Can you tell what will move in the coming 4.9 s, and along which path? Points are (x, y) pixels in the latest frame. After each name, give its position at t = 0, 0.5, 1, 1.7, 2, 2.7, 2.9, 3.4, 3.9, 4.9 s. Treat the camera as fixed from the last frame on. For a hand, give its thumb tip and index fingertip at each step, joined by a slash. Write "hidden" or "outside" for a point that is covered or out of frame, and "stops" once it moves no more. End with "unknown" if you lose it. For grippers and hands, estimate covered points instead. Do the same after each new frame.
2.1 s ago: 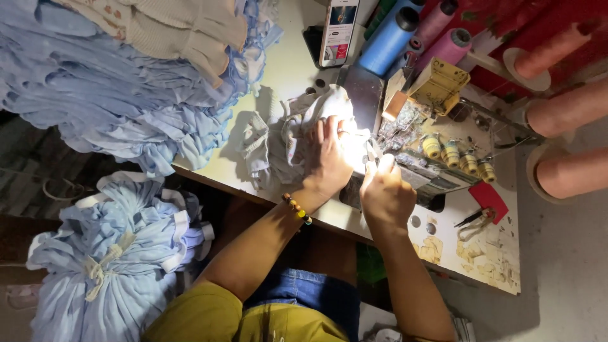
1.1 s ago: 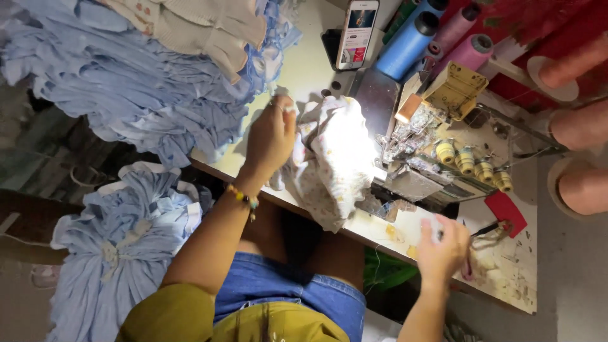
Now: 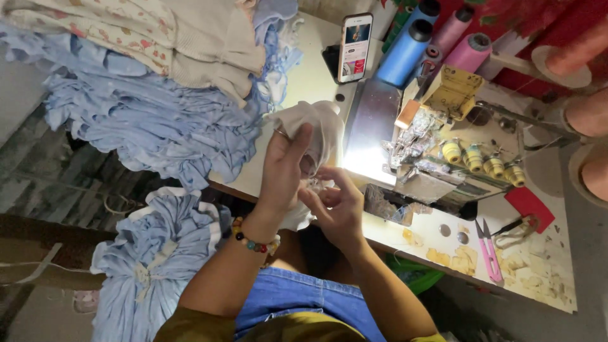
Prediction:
white floral-print garment: (312, 152) (296, 166) (303, 170) (325, 189) (335, 191) (342, 187) (342, 187) (343, 185) (339, 182) (344, 176)
left hand: (309, 126)/(310, 113) (273, 150)/(257, 179) (290, 197)/(293, 183) (387, 166)/(364, 152) (384, 155)/(380, 155) (380, 157)/(388, 145) (389, 153)/(393, 143) (385, 153)/(385, 141) (396, 142)/(397, 131) (388, 139)/(398, 125)
right hand: (301, 190)/(315, 169) (338, 179)/(331, 180) (320, 208)/(333, 208) (380, 182)/(380, 192) (387, 178)/(397, 185) (400, 180)/(407, 176) (400, 180)/(409, 176) (405, 177)/(412, 174) (410, 179)/(423, 176) (526, 170)/(532, 177)

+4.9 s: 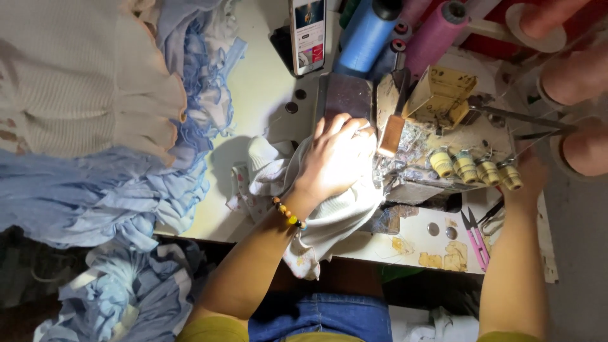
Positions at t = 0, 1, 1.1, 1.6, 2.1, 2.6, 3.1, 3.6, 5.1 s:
white floral-print garment: (318, 204) (324, 197) (324, 198) (318, 201) (330, 209) (323, 206) (319, 207) (321, 208) (319, 202)
pink thread snips: (476, 239) (476, 239) (476, 239) (476, 239) (475, 240) (399, 222) (386, 201) (389, 201) (555, 99)
left hand: (363, 155)/(372, 135) (363, 160)/(358, 142) (343, 130)/(339, 129) (358, 163)/(372, 156) (379, 166)/(373, 149) (364, 161)/(365, 128) (369, 163)/(365, 120) (362, 161)/(362, 123) (344, 129)/(352, 128)
right hand: (505, 151)/(511, 158) (386, 69)/(387, 67) (390, 61)/(393, 56) (547, 192)/(547, 206) (481, 248)/(486, 243) (389, 223)/(396, 215) (380, 194)/(383, 194) (381, 190)/(383, 192) (572, 93)/(594, 69)

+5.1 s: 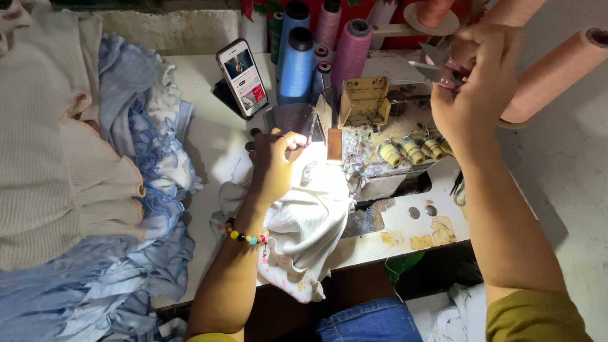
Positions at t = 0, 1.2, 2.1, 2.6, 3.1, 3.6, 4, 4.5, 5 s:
white floral-print garment: (299, 220) (298, 221) (313, 248) (303, 233) (306, 206) (282, 211) (282, 215) (277, 215) (275, 215)
pink thread snips: (448, 73) (330, 60) (489, 205) (485, 195) stops
left hand: (299, 149)/(306, 145) (330, 170)/(316, 140) (351, 210)/(336, 206) (348, 267)/(340, 204) (390, 239)/(394, 226) (325, 185)/(322, 180) (344, 181)/(335, 172) (347, 184)/(335, 182) (345, 192)/(331, 174)
right hand: (459, 65)/(463, 44) (314, 79)/(328, 73) (446, 180)/(458, 173) (359, 217)/(351, 216) (363, 231)/(353, 226) (360, 226)/(354, 223) (370, 220)/(367, 215) (371, 222)/(370, 216) (378, 216)/(374, 212)

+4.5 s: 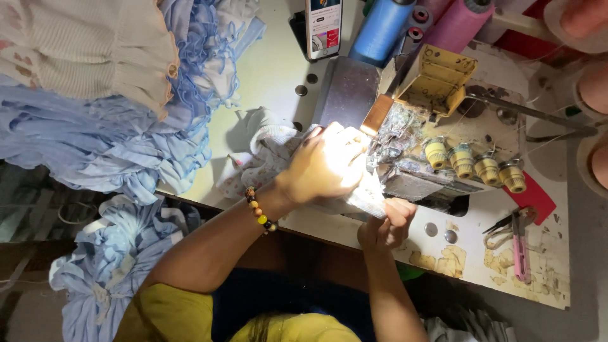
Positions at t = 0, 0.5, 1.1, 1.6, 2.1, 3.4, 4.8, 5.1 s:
white floral-print garment: (290, 161) (289, 162) (292, 164) (293, 168) (294, 161) (297, 150) (297, 140) (298, 139)
left hand: (370, 163)/(360, 155) (365, 171)/(361, 146) (366, 169)/(360, 145) (360, 176)/(349, 175) (368, 159)/(361, 143) (353, 208)/(345, 172) (351, 164)/(353, 161) (354, 159)/(352, 157)
right hand: (378, 213)/(381, 207) (387, 211)/(386, 205) (373, 225)/(387, 200) (366, 217)/(369, 215) (368, 207)/(369, 201) (357, 182)/(363, 181) (375, 201)/(372, 197) (370, 198)/(373, 194)

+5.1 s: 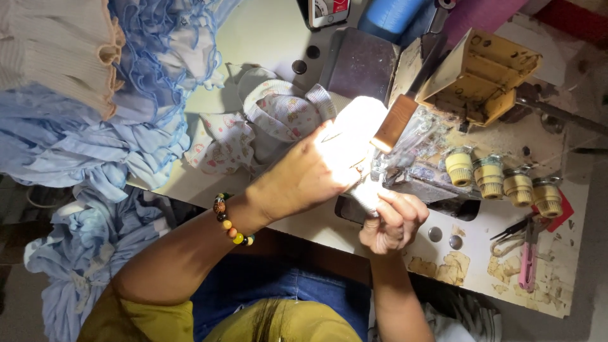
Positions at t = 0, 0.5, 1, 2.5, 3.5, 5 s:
white floral-print garment: (290, 135) (293, 138) (285, 142) (284, 181) (288, 188) (282, 182)
left hand: (355, 166)/(353, 164) (390, 247)/(342, 222) (362, 176)/(354, 161) (330, 232)/(338, 213) (325, 248)/(318, 251) (347, 212)/(349, 216)
right hand: (371, 207)/(375, 202) (359, 225)/(360, 204) (349, 213)/(351, 202) (366, 195)/(364, 190) (367, 192)/(371, 188) (360, 193)/(365, 189)

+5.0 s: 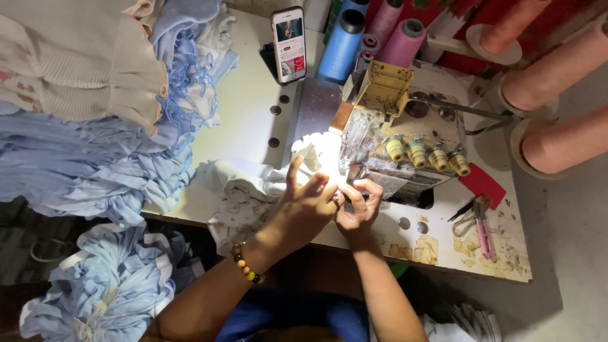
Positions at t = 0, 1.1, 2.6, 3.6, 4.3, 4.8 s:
white floral-print garment: (275, 188) (274, 197) (274, 204) (260, 185) (268, 181) (268, 181)
pink thread snips: (484, 233) (511, 237) (343, 180) (459, 241) stops
left hand: (328, 200)/(331, 202) (329, 148)/(327, 132) (311, 164)/(303, 148) (242, 172)/(228, 170) (252, 216)/(240, 208) (255, 219)/(242, 208)
right hand: (337, 192)/(340, 187) (513, 247)/(507, 240) (345, 185)/(350, 176) (327, 285)/(333, 279) (377, 232)/(381, 238) (373, 246)/(376, 234)

